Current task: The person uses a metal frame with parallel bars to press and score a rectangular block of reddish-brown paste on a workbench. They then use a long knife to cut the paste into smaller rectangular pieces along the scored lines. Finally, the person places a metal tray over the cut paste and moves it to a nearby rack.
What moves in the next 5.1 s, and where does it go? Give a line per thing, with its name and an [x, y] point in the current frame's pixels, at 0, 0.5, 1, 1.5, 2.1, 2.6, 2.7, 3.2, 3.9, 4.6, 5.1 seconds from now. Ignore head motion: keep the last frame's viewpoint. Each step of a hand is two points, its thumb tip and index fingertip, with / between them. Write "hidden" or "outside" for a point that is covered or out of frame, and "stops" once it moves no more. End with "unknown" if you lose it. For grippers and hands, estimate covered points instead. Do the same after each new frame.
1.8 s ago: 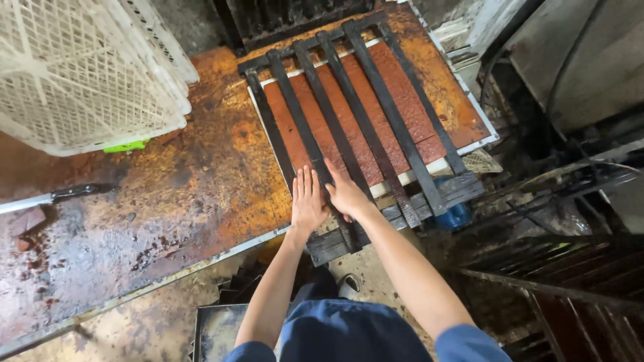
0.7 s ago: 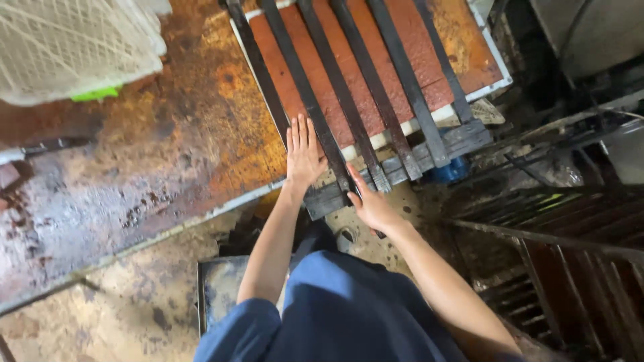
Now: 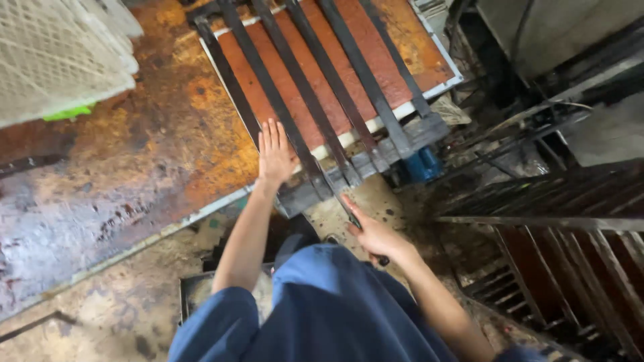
dark metal frame with parallel bars: [317, 88] [317, 88] [296, 2] outside outside stops
long knife with black handle: [350, 215] [448, 223] [443, 63] [404, 60] [394, 59] [315, 131] [308, 136] [323, 147] [316, 145] [328, 145] [333, 150]
white board with reddish-brown paste slab: [314, 75] [314, 75] [307, 54] [311, 55] [313, 61] [307, 65] stops
left hand: [299, 157]/[280, 122] [331, 184]/[381, 164] [148, 22]/outside outside [336, 126]/[314, 133] [282, 150]/[268, 147] [279, 140]/[267, 141] stops
right hand: [345, 225]/[339, 194] [430, 238]/[434, 246] [419, 89]/[423, 86] [407, 84]/[410, 86] [421, 67]/[419, 70] [339, 140]/[321, 126] [334, 146]/[314, 132] [345, 158]/[344, 151] [337, 154]/[344, 151] [349, 152]/[358, 149] [356, 159]/[362, 155]

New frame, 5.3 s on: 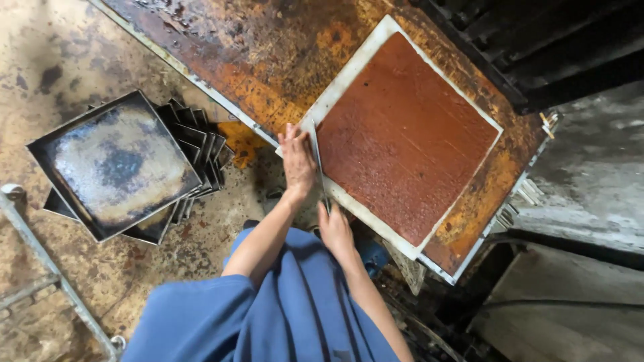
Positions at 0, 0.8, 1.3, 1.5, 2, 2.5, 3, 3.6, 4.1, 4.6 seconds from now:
long knife with black handle: [322, 183] [349, 156] [343, 159] [344, 161] [341, 151] [343, 162] [339, 163] [342, 175] [346, 187] [350, 216]
left hand: [307, 142]/[307, 133] [333, 125]/[324, 109] [333, 122]/[329, 103] [332, 122]/[329, 102] [333, 121]/[329, 103] [332, 122]/[330, 103] [334, 140]/[332, 120] [338, 153]/[336, 133] [334, 156]/[335, 133] [338, 150]/[338, 130]
right hand: [320, 203]/[327, 204] [351, 182]/[356, 184] [342, 179]/[355, 176] [343, 182]/[356, 179] [340, 175]/[354, 174] [340, 182]/[352, 184] [339, 190]/[351, 183] [342, 196]/[352, 198] [343, 215]/[353, 217] [349, 242]/[358, 241]

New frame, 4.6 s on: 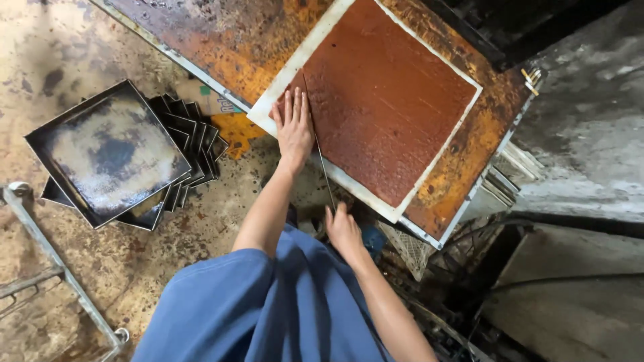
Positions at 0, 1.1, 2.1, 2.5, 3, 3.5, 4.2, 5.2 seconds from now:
long knife with black handle: [327, 184] [332, 82] [321, 70] [326, 83] [335, 116] [336, 117] [342, 152] [347, 177]
left hand: [309, 116]/[306, 94] [318, 65]/[310, 50] [316, 66]/[312, 52] [314, 70]/[311, 51] [325, 96]/[320, 74] [325, 97]/[320, 76] [330, 116]/[322, 96] [332, 133]/[326, 111]
right hand: [326, 209]/[337, 210] [332, 102]/[344, 99] [324, 90]/[337, 90] [326, 104]/[339, 104] [334, 138]/[346, 140] [334, 139]/[346, 143] [341, 168]/[354, 172] [353, 201]/[352, 212]

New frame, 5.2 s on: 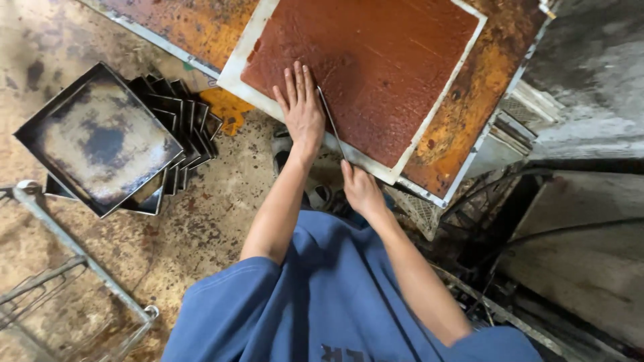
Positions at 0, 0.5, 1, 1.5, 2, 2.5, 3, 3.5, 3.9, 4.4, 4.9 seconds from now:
long knife with black handle: [337, 141] [344, 160] [341, 147] [382, 202] [372, 109] [330, 98] [310, 63] [340, 148] [365, 158] [344, 46] outside
left hand: [314, 92]/[305, 67] [317, 90]/[306, 67] [316, 94]/[307, 70] [313, 91]/[302, 74] [305, 78]/[301, 54] [309, 80]/[305, 48] [310, 81]/[304, 53] [310, 82]/[305, 54] [312, 132]/[308, 83] [313, 117]/[310, 76] outside
right hand: [345, 166]/[347, 178] [350, 180]/[352, 196] [346, 168]/[347, 182] [382, 229]/[391, 240] [370, 141]/[376, 143] [340, 142]/[339, 114] [314, 105]/[310, 70] [344, 184]/[344, 151] [367, 195]/[379, 159] [348, 81]/[359, 70] [321, 27]/outside

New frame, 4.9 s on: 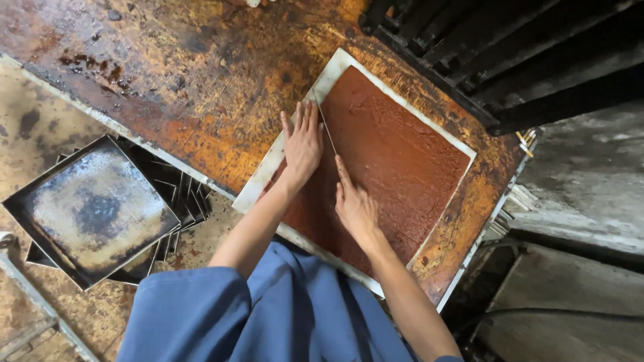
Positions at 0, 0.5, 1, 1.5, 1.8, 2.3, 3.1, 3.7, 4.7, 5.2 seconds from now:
long knife with black handle: [335, 153] [327, 130] [337, 159] [337, 156] [341, 162] [346, 183] [355, 216] [371, 270] [380, 305] [396, 345]
left hand: [322, 125]/[315, 104] [321, 126]/[315, 106] [321, 125]/[315, 106] [321, 124]/[316, 106] [323, 139]/[318, 114] [334, 161]/[327, 141] [350, 206]/[346, 187] [355, 231]/[351, 215] [356, 245]/[355, 231] [352, 271]/[344, 262]
right hand: [338, 185]/[336, 155] [329, 164]/[331, 135] [335, 184]/[340, 155] [336, 191]/[342, 160] [343, 200]/[345, 167] [345, 220]/[347, 188] [358, 251]/[359, 223] [369, 295]/[370, 266] [382, 343]/[381, 317] outside/[406, 340]

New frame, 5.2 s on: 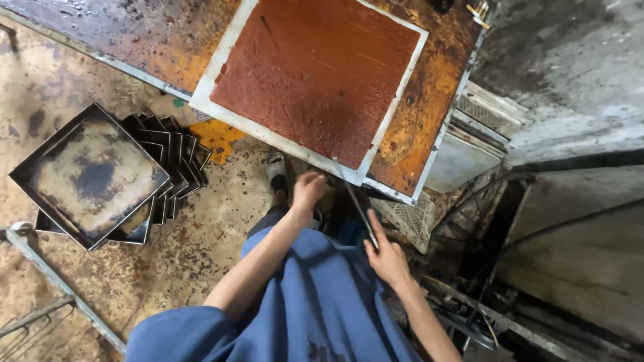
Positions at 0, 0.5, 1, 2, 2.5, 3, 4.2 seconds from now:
long knife with black handle: [362, 216] [385, 176] [304, 86] outside outside outside [265, 27]
white board with reddish-brown paste slab: [314, 72] [298, 64] stops
left hand: [320, 171]/[314, 168] [291, 150]/[294, 160] [275, 111]/[272, 120] outside outside outside [280, 52]/[275, 29]
right hand: [367, 241]/[371, 209] [364, 208]/[367, 205] [305, 111]/[311, 105] outside outside [270, 27]/outside [260, 54]/[262, 19]

